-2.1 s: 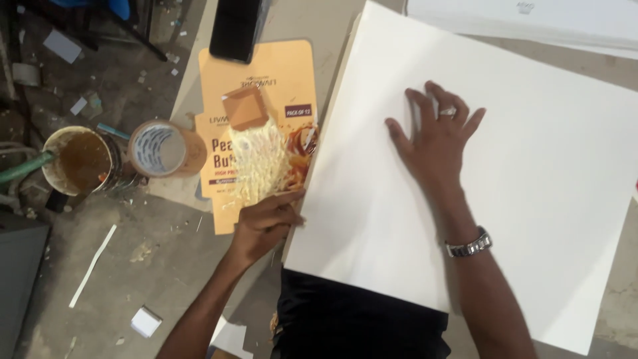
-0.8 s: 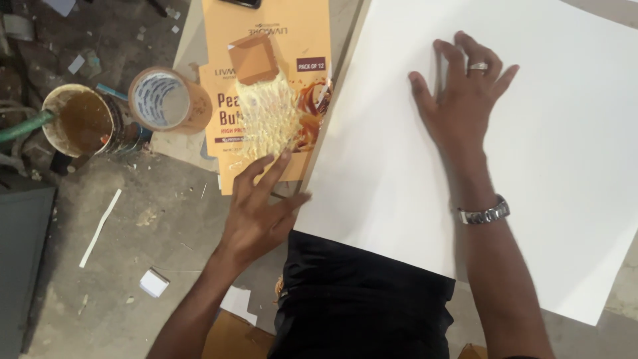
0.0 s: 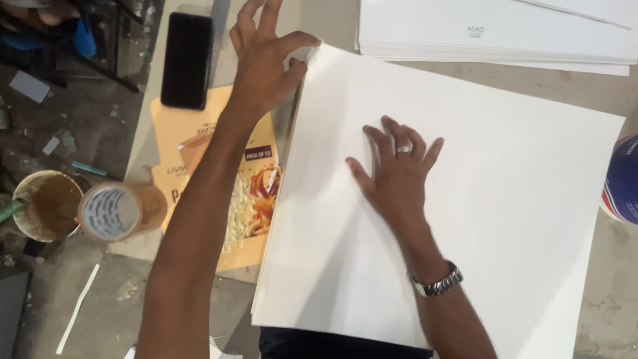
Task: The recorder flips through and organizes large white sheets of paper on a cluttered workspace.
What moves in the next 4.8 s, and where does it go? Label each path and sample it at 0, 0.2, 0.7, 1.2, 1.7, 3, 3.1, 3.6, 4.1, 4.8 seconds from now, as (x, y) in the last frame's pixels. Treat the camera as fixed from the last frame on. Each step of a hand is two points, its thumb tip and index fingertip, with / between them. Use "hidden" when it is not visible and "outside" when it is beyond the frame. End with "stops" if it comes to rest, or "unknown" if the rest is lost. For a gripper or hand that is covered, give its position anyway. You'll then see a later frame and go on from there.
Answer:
left hand: (293, 68)/(314, 50) (290, 67)/(309, 61) (291, 57)/(308, 55) (291, 139)/(292, 138) (266, 267)/(272, 262) (250, 302)/(260, 295) (246, 320)/(255, 315) (268, 167)/(282, 141) (293, 67)/(313, 43) (290, 64)/(313, 51)

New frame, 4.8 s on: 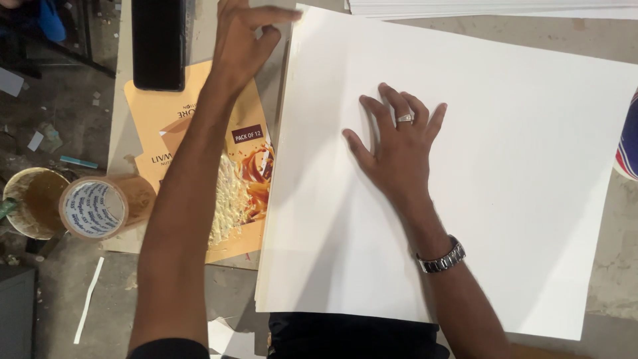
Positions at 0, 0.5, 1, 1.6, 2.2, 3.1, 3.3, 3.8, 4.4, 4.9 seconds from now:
large white paper sheet: (444, 177) (444, 177) (444, 177) (444, 177) (475, 203) outside outside outside outside outside
left hand: (270, 34)/(293, 16) (275, 136)/(289, 139) (262, 300)/(266, 295) (274, 324)/(293, 321) (323, 331)/(337, 273) (220, 236)/(193, 215) (219, 224)/(197, 203) (218, 220)/(204, 205) (304, 285)/(287, 258) (347, 274)/(331, 241)
right hand: (346, 136)/(365, 103) (349, 134)/(368, 103) (356, 141)/(376, 111) (358, 138)/(377, 111) (362, 339)/(356, 258) (433, 5)/outside (446, 17)/outside outside (411, 13)/outside (408, 18)/outside

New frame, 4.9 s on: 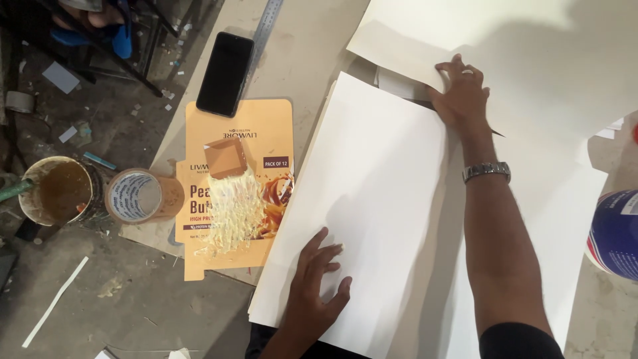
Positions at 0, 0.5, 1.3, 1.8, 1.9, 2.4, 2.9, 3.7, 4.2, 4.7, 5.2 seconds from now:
large white paper sheet: (513, 55) (518, 57) (539, 47) hidden hidden hidden hidden hidden hidden hidden hidden
left hand: (347, 283)/(339, 249) (348, 281)/(340, 248) (348, 281)/(342, 250) (352, 277)/(344, 245) (350, 276)/(339, 238) (333, 105)/(335, 82) (338, 99)/(343, 81) (331, 94)/(342, 82) (330, 93)/(342, 77) (324, 116)/(334, 106) (297, 181)/(311, 173)
right hand: (424, 91)/(437, 69) (423, 90)/(437, 73) (434, 76)/(442, 69) (365, 160)/(378, 141) (364, 159)/(378, 138) (356, 159)/(370, 133) (355, 160)/(372, 135) (360, 160)/(376, 135) (360, 160)/(375, 136) (369, 156)/(377, 135) (367, 156)/(374, 135)

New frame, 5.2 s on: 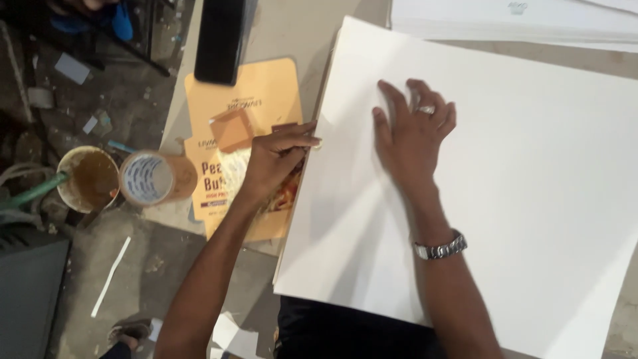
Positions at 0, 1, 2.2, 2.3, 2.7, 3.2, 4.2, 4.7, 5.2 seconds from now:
left hand: (301, 150)/(315, 139) (270, 280)/(274, 280) (310, 71)/(329, 41) (317, 55)/(333, 30) (314, 59)/(330, 48) (312, 74)/(325, 72) (259, 305)/(265, 306) (251, 313)/(268, 310) (248, 310)/(266, 306)
right hand: (376, 114)/(383, 87) (376, 121)/(385, 96) (359, 120)/(384, 87) (359, 123)/(383, 89) (361, 120)/(383, 88) (361, 119)/(384, 88) (367, 128)/(392, 100) (369, 130)/(391, 98) (371, 126)/(394, 94)

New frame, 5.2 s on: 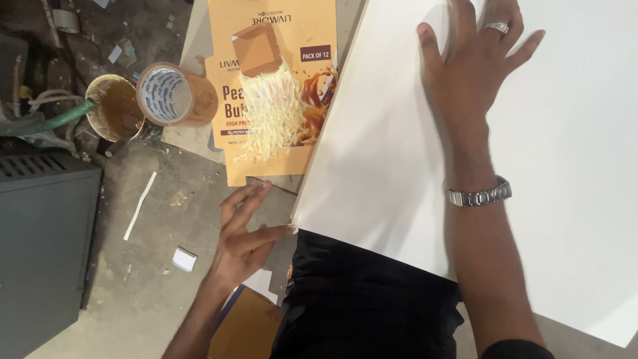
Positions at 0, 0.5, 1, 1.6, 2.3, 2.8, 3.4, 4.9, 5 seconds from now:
large white paper sheet: (503, 128) (503, 128) (503, 128) (503, 128) (503, 128) (498, 130) (550, 89) outside outside
left hand: (271, 231)/(291, 225) (272, 197)/(300, 175) outside (349, 10)/(372, 6) (278, 224)/(293, 217) (362, 236)/(397, 203) (378, 246)/(405, 230) (400, 193)/(387, 149) (398, 193)/(387, 149)
right hand: (423, 33)/outside (421, 29)/outside (417, 30)/outside (417, 33)/outside (422, 30)/outside (433, 70)/(437, 47) (420, 222)/(420, 171) outside outside

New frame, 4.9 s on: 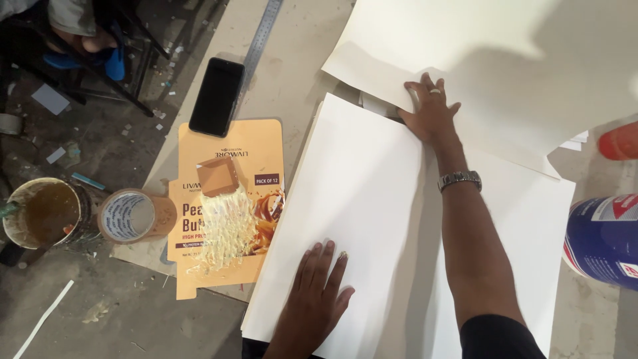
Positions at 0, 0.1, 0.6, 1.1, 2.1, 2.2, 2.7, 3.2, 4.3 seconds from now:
large white paper sheet: (493, 65) (495, 61) (493, 63) (496, 59) (504, 55) (491, 65) (509, 49) (506, 47) (496, 58)
right hand: (397, 113)/(406, 86) (398, 113)/(408, 86) (401, 111)/(408, 86) (404, 103)/(408, 86) (412, 93)/(412, 86) (412, 92)/(413, 85) (412, 90)/(414, 82) (411, 88)/(414, 81) (405, 88)/(408, 83)

